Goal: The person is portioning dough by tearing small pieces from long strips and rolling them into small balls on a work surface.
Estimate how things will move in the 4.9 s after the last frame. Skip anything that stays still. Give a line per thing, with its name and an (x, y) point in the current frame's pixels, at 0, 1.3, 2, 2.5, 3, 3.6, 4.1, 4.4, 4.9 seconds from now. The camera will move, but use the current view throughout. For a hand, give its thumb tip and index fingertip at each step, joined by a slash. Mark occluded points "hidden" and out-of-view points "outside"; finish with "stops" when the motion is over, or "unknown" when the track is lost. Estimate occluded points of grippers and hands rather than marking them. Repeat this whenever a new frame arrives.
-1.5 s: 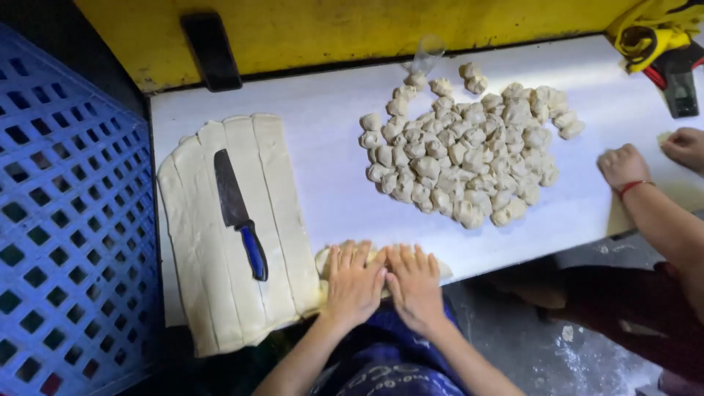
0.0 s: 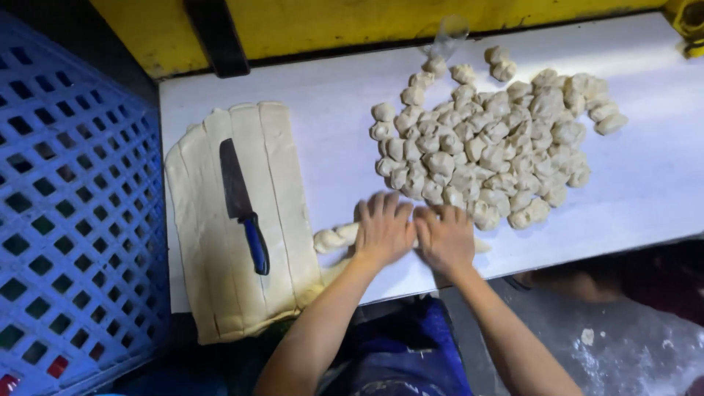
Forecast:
short rolled dough rope: (396, 234) (386, 268) (377, 270) (373, 266) (362, 265) (358, 263) (361, 255) (348, 255) (368, 249)
small dough piece: hidden hidden (481, 271) (453, 231) stops
small dough piece: hidden hidden hidden hidden (451, 263) (468, 233) stops
left hand: (412, 223)/(410, 206) (437, 305)/(435, 265) (432, 292)/(437, 244) (425, 284)/(427, 270) (418, 293)/(420, 240) (418, 272)/(409, 258) (386, 267)/(381, 249) (374, 278)/(376, 234) (427, 248)/(416, 229)
right hand: (416, 223)/(421, 211) (450, 264)/(446, 273) (474, 288)/(491, 276) (435, 251)/(435, 267) (440, 284)/(458, 274) (413, 242)/(416, 252) (412, 252)/(423, 240) (383, 238)/(385, 250) (371, 385)/(376, 385)

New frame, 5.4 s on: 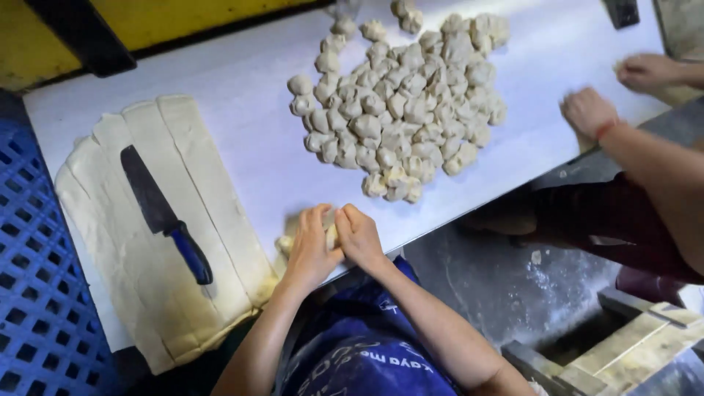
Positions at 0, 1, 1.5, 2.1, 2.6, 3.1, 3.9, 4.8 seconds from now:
short rolled dough rope: (317, 238) (305, 237) (289, 215) (315, 242) (331, 242) (337, 242) (285, 188) (343, 230)
small dough piece: hidden hidden (299, 343) (330, 193) stops
left hand: (340, 252)/(330, 209) (316, 255)/(305, 215) (322, 202)/(306, 197) (318, 255)/(308, 234) (337, 259)/(326, 225) (340, 252)/(336, 230) (291, 183)/(283, 192) (319, 262)/(296, 219)
right hand: (339, 211)/(342, 226) (313, 214)/(320, 224) (285, 364)/(301, 352) (339, 230)/(327, 211) (338, 222)/(329, 231) (343, 217)/(339, 222) outside/(295, 379) (345, 212)/(341, 219)

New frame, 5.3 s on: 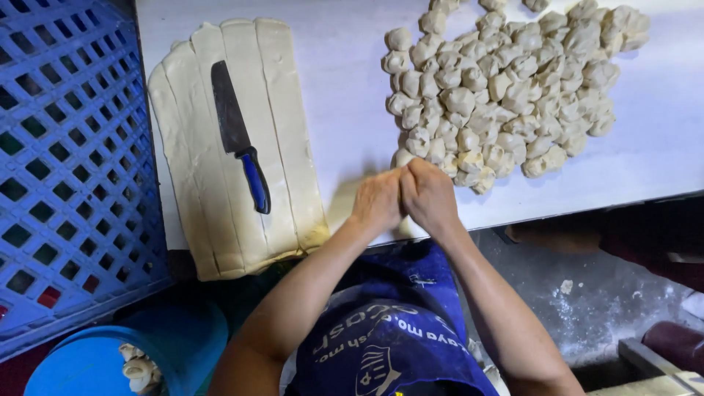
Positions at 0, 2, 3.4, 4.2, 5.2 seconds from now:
knife with blue and black handle: (240, 137) (240, 137) (343, 151) (262, 82) (288, 251)
left hand: (405, 192)/(405, 185) (459, 162)/(449, 182) (146, 203)/(149, 200) (128, 200)/(131, 200) (256, 271)/(246, 248)
right hand: (405, 169)/(410, 179) (504, 153)/(506, 143) (332, 171)/(338, 152) (225, 84)/(226, 44) (269, 275)/(269, 229)

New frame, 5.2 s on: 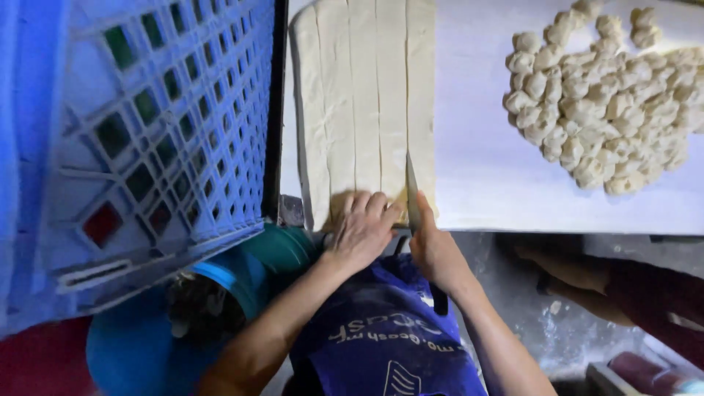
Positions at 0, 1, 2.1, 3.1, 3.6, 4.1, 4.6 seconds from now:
knife with blue and black handle: (418, 220) (393, 72) (389, 221) (439, 119) (333, 100) stops
left hand: (394, 232)/(401, 208) (307, 162)/(305, 156) (360, 228)/(366, 192) (471, 248)/(454, 253) (498, 215)/(479, 212) (401, 28)/(403, 20) (470, 31)/(461, 17)
right hand: (415, 238)/(420, 194) (389, 76)/(397, 27) (383, 235)/(383, 184) (477, 111)/(457, 124) (473, 123)/(466, 114) (409, 4)/outside (469, 124)/(469, 108)

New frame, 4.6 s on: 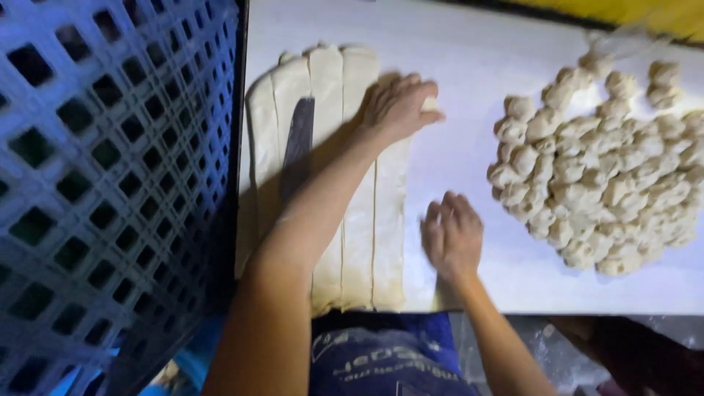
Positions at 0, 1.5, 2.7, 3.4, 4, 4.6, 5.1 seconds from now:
long dough strip: (393, 192) (646, 330) (647, 322) (600, 366) (516, 299) (493, 389) (508, 328)
left hand: (443, 117)/(435, 97) (470, 225)/(471, 191) (525, 272)/(521, 237) (485, 296)/(464, 270) (487, 238)/(487, 209) (454, 283)/(456, 255) (470, 291)/(446, 272)
right hand: (435, 224)/(437, 203) (455, 239)/(469, 210) (487, 266)/(503, 244) (489, 303)/(509, 275) (484, 235)/(491, 214) (478, 289)/(494, 266) (501, 235)/(508, 225)

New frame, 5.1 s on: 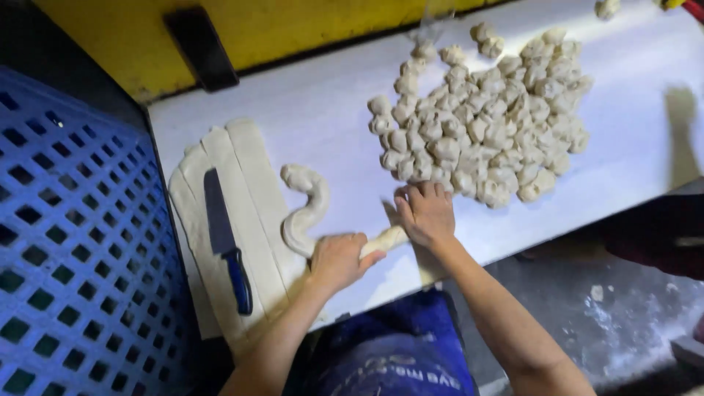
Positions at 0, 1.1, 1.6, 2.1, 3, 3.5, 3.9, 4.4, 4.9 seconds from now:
long dough strip: (313, 249) (311, 247) (305, 249) (302, 240) (291, 232) (289, 226) (287, 224) (289, 222) (300, 213)
left hand: (380, 256)/(360, 250) (424, 265)/(423, 248) (398, 253)/(397, 235) (400, 247)/(404, 238) (387, 217)/(373, 218) (366, 252)/(363, 238) (350, 257)/(344, 223) (363, 250)/(357, 241) (391, 186)/(370, 170)
right hand: (397, 202)/(405, 192) (434, 228)/(434, 247) (423, 226)/(440, 212) (410, 231)/(415, 242) (345, 326)/(356, 333) (367, 221)/(368, 231) (362, 228)/(367, 195) (354, 220)/(364, 234) (447, 210)/(459, 185)

